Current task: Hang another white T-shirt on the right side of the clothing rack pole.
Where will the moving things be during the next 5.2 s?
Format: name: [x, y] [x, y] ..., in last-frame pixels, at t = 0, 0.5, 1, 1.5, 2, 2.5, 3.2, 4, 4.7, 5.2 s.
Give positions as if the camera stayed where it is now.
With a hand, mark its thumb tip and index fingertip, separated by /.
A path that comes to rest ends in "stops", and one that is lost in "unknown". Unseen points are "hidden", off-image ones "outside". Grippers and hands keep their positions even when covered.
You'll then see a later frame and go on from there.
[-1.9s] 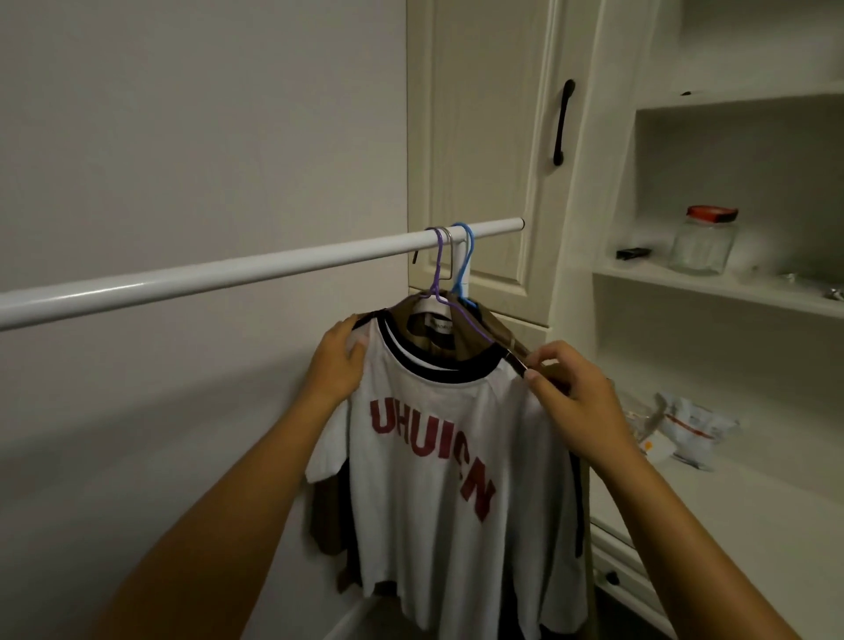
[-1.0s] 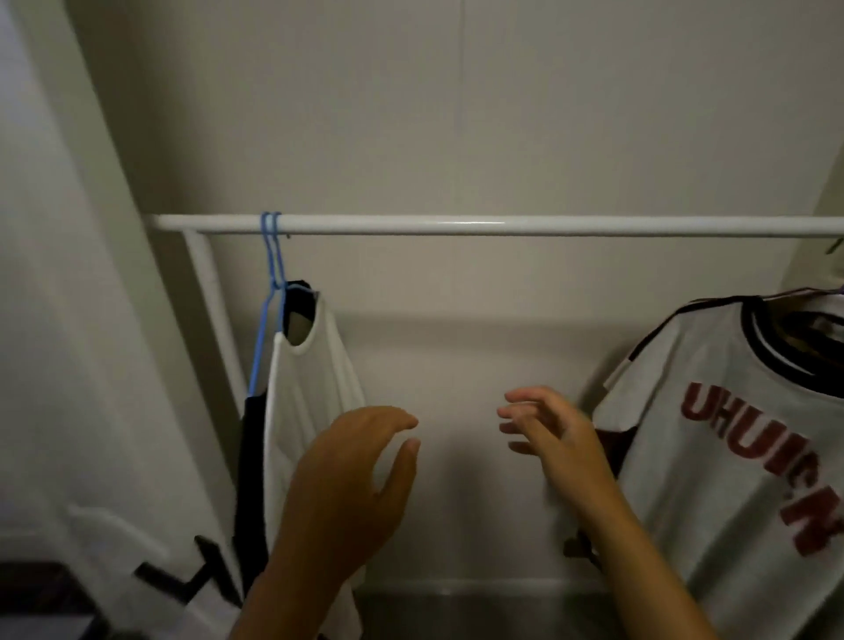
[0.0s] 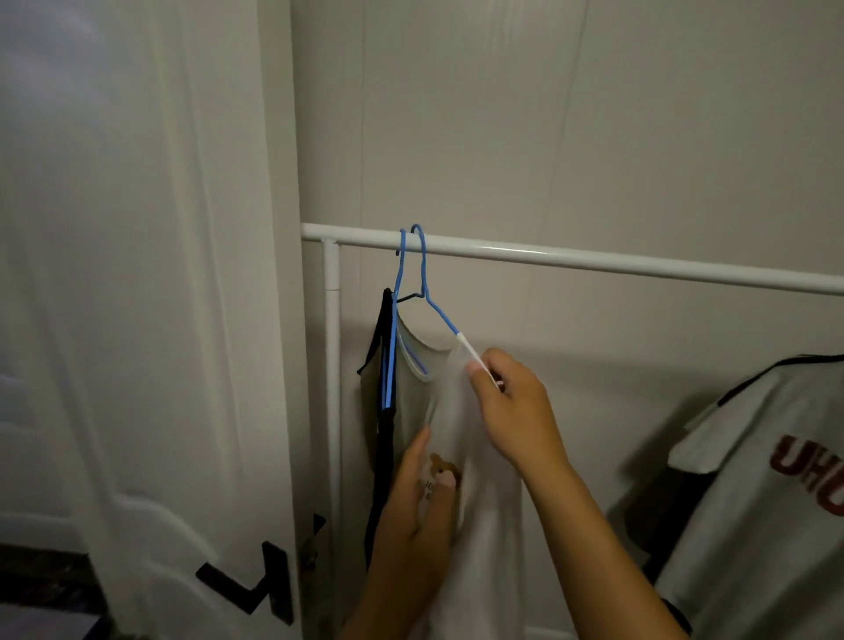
white bear-print T-shirt on blue hanger: [468, 508] [569, 525] [695, 624] outside [716, 623] [701, 586] [693, 559] [664, 571] [662, 575] [668, 588]
left hand: [448, 463]/[429, 419] [455, 394]/[446, 359] [579, 388]/[567, 410] [645, 390]/[620, 416] [671, 384]/[644, 402] [660, 364]/[635, 387] [633, 343]/[622, 366] [634, 366]/[623, 386] [633, 364]/[618, 384] [637, 381]/[622, 400]
right hand: [473, 364]/[490, 393] [742, 410]/[721, 427] outside outside outside outside outside outside outside outside

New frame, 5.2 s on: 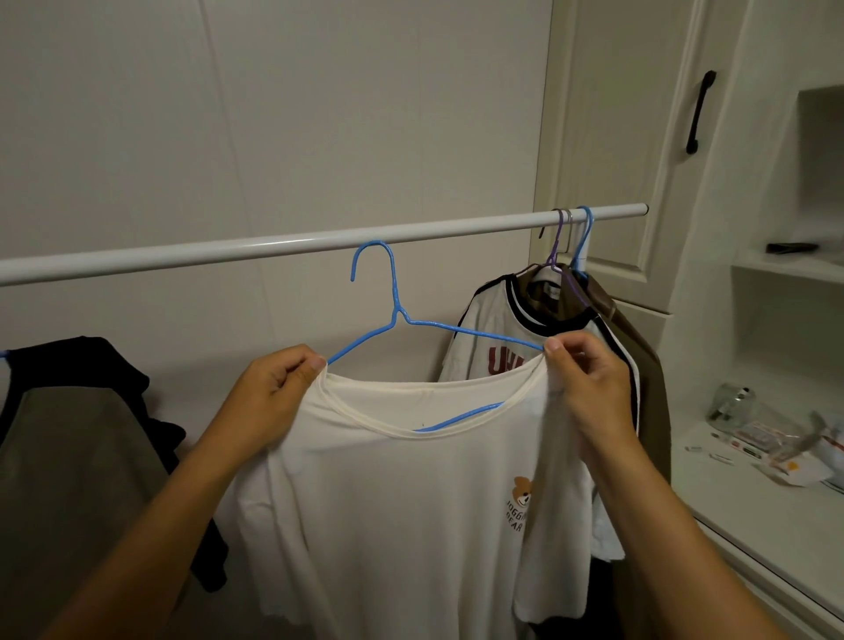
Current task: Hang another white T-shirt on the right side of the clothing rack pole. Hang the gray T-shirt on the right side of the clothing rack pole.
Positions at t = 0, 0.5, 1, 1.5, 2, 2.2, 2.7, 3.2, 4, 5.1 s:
white bear-print T-shirt on blue hanger: [415, 525] [418, 513] [418, 497] [436, 491] [429, 488] [434, 490] [487, 465] [528, 429] [540, 441] [517, 412]
left hand: [319, 360]/[314, 383] [335, 343]/[329, 366] [328, 318]/[329, 340] [320, 320]/[329, 338] [321, 316]/[327, 327] [324, 315]/[328, 328] [388, 308]/[392, 319] [450, 271]/[453, 275] [482, 285]/[486, 283] [233, 455]/[237, 440]
right hand: [553, 342]/[544, 347] [515, 313]/[512, 322] [529, 319]/[525, 343] [544, 305]/[544, 324] [548, 326]/[546, 328] [554, 326]/[562, 342] [619, 324]/[611, 341] [637, 307]/[639, 325] [620, 340]/[625, 339] [373, 435]/[356, 422]

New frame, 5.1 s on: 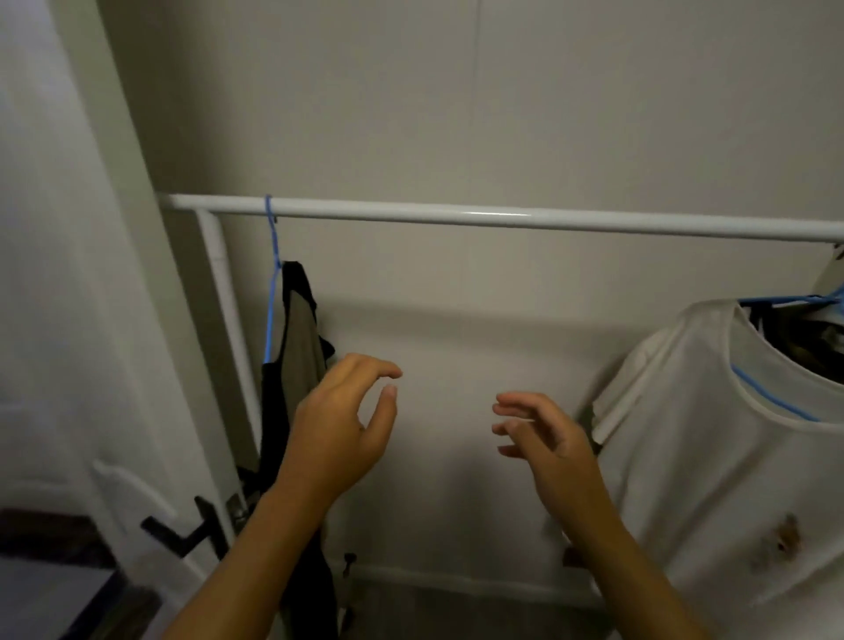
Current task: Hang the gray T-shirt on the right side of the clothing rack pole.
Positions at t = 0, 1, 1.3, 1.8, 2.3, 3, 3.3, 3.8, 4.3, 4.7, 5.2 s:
gray T-shirt with black sleeves on blue hanger: [293, 396] [240, 424] [261, 426] [315, 413] [375, 450] [426, 497] [438, 501] [446, 459] [457, 448] [459, 453] [448, 465]
left hand: [391, 384]/[398, 374] [269, 399]/[274, 372] [238, 331]/[244, 309] [284, 272]/[299, 262] [338, 275]/[344, 290] [402, 328]/[408, 341] [409, 351]/[403, 362] [370, 317]/[363, 333] [374, 313]/[362, 328] [371, 316]/[361, 331] [382, 322]/[374, 338]
right hand: [513, 420]/[500, 401] [318, 342]/[322, 362] [358, 310]/[365, 327] [370, 265]/[385, 282] [529, 340]/[529, 354] [519, 338]/[523, 370] [520, 333]/[523, 368] [652, 364]/[629, 383] [649, 367]/[643, 389] [665, 361]/[653, 372] [646, 362]/[627, 376]

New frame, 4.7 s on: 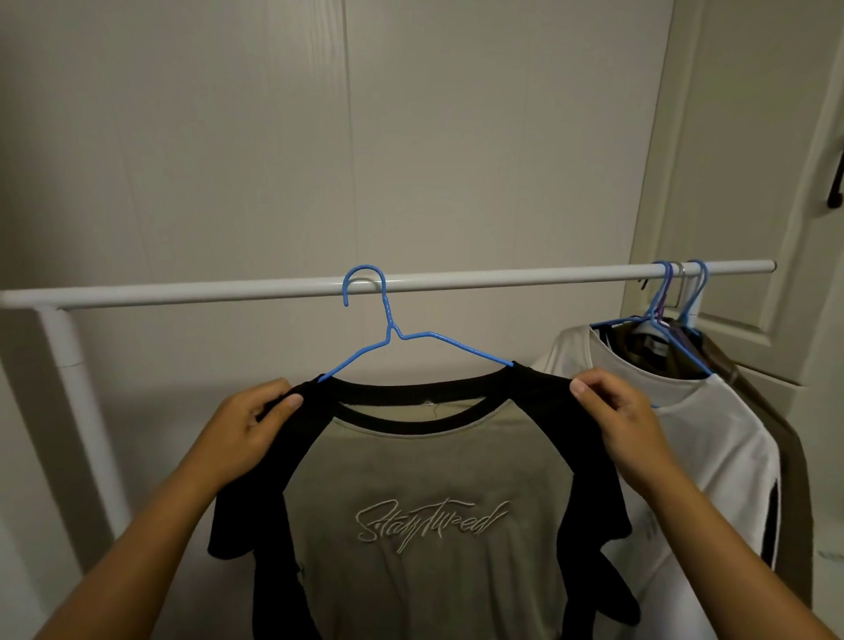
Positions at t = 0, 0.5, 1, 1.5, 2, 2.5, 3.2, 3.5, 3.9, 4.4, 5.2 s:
gray T-shirt with black sleeves on blue hanger: [429, 521] [421, 538] [433, 537] [459, 534] [469, 574] [487, 602] [508, 547] [534, 534] [632, 518] [668, 468] [610, 449]
left hand: [300, 398]/[287, 416] [314, 403]/[305, 421] [321, 409]/[316, 424] [315, 397]/[323, 416] [368, 393]/[369, 415] [350, 404]/[356, 426] [383, 404]/[376, 416] [421, 388]/[416, 399] [483, 361]/[488, 370] [530, 327]/[530, 324] [559, 358]/[558, 349]
right hand: [570, 386]/[565, 398] [557, 391]/[548, 405] [540, 401]/[533, 411] [560, 388]/[543, 386] [505, 320]/[489, 360] [521, 289]/[511, 337] [628, 397]/[641, 430] [674, 415]/[685, 448] [804, 405]/[792, 432] outside [713, 413]/[716, 428]

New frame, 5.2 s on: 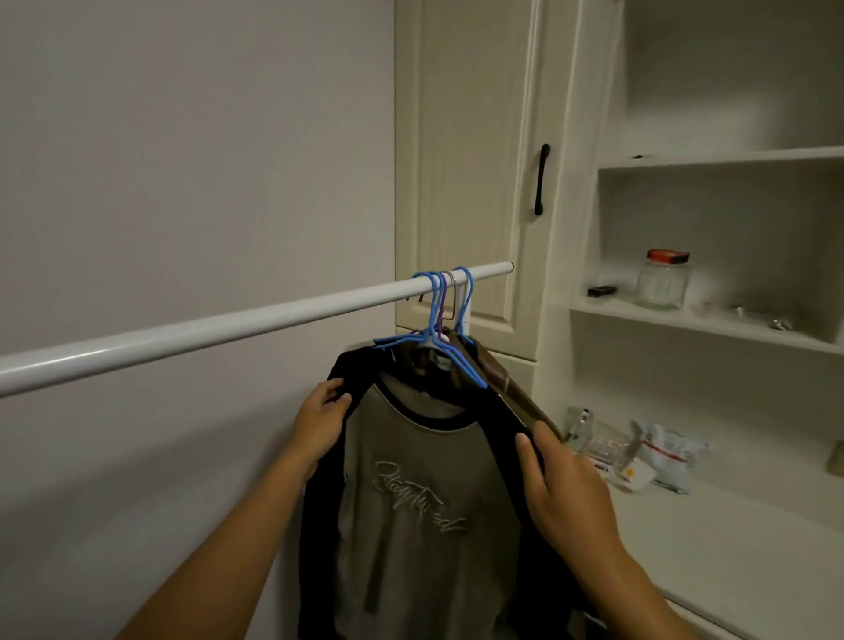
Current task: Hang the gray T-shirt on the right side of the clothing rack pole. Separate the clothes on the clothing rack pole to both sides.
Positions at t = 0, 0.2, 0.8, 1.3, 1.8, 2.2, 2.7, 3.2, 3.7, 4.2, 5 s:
white bear-print T-shirt on blue hanger: [517, 412] [517, 412] [562, 477] [541, 508] [513, 485] [514, 500] [377, 620] outside outside outside outside
gray T-shirt with black sleeves on blue hanger: [425, 501] [412, 500] [468, 537] [492, 542] [501, 504] [497, 546] outside hidden hidden hidden hidden
left hand: [348, 395]/[345, 382] [365, 405]/[365, 392] [481, 413]/[452, 446] [457, 426]/[450, 464] [457, 415]/[463, 465] [416, 446]/[431, 509] outside unknown
right hand: [516, 438]/[521, 454] [504, 448]/[509, 464] [509, 443]/[496, 455] [485, 451]/[501, 438] [490, 417]/[485, 424] [491, 400]/[506, 429] [373, 466]/[399, 524] outside outside unknown

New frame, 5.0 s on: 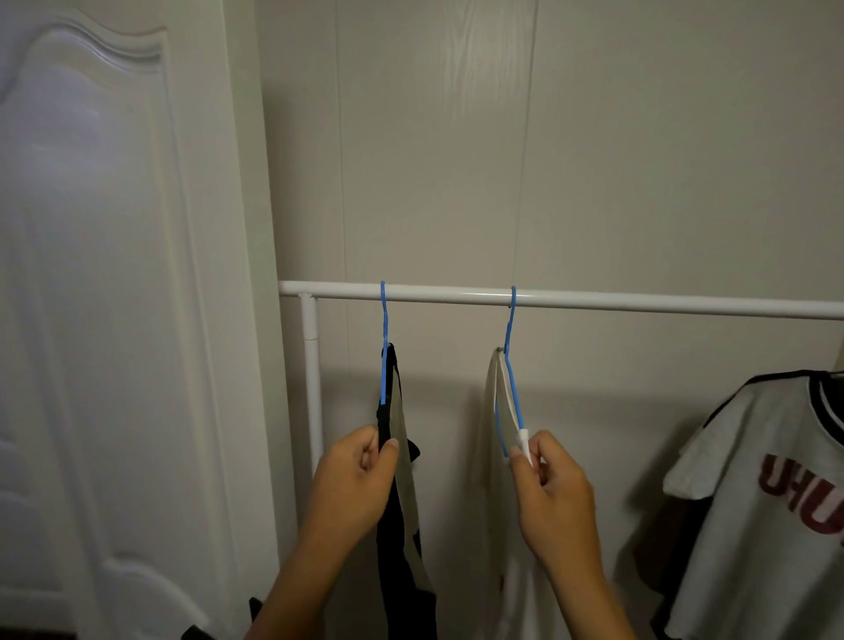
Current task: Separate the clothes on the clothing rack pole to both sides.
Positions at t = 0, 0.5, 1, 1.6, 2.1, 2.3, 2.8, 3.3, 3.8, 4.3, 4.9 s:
white bear-print T-shirt on blue hanger: [508, 521] [476, 518] [461, 513] [477, 519] [464, 468] stops
gray T-shirt with black sleeves on blue hanger: [400, 508] [345, 518] [352, 512] [380, 506] [365, 396] stops
white T-shirt with red letters on purple hanger: [772, 508] [772, 508] [772, 508] [772, 508] [772, 508] [772, 508] [772, 508] outside outside outside [711, 512]
olive jacket on metal-hook hanger: outside outside outside outside outside outside outside outside outside outside [775, 504]
left hand: [393, 440]/[372, 470] [359, 436]/[333, 469] [356, 441]/[332, 471] [376, 447]/[357, 476] [447, 447]/[427, 447] [608, 489]/[591, 486] outside outside outside [840, 461]/[840, 493] [689, 465]/[683, 497]
right hand: [514, 449]/[528, 481] [487, 443]/[503, 475] [462, 444]/[478, 473] [466, 444]/[486, 475] [575, 456]/[573, 493] [688, 487]/[680, 509] outside outside outside outside [786, 500]/[798, 493]

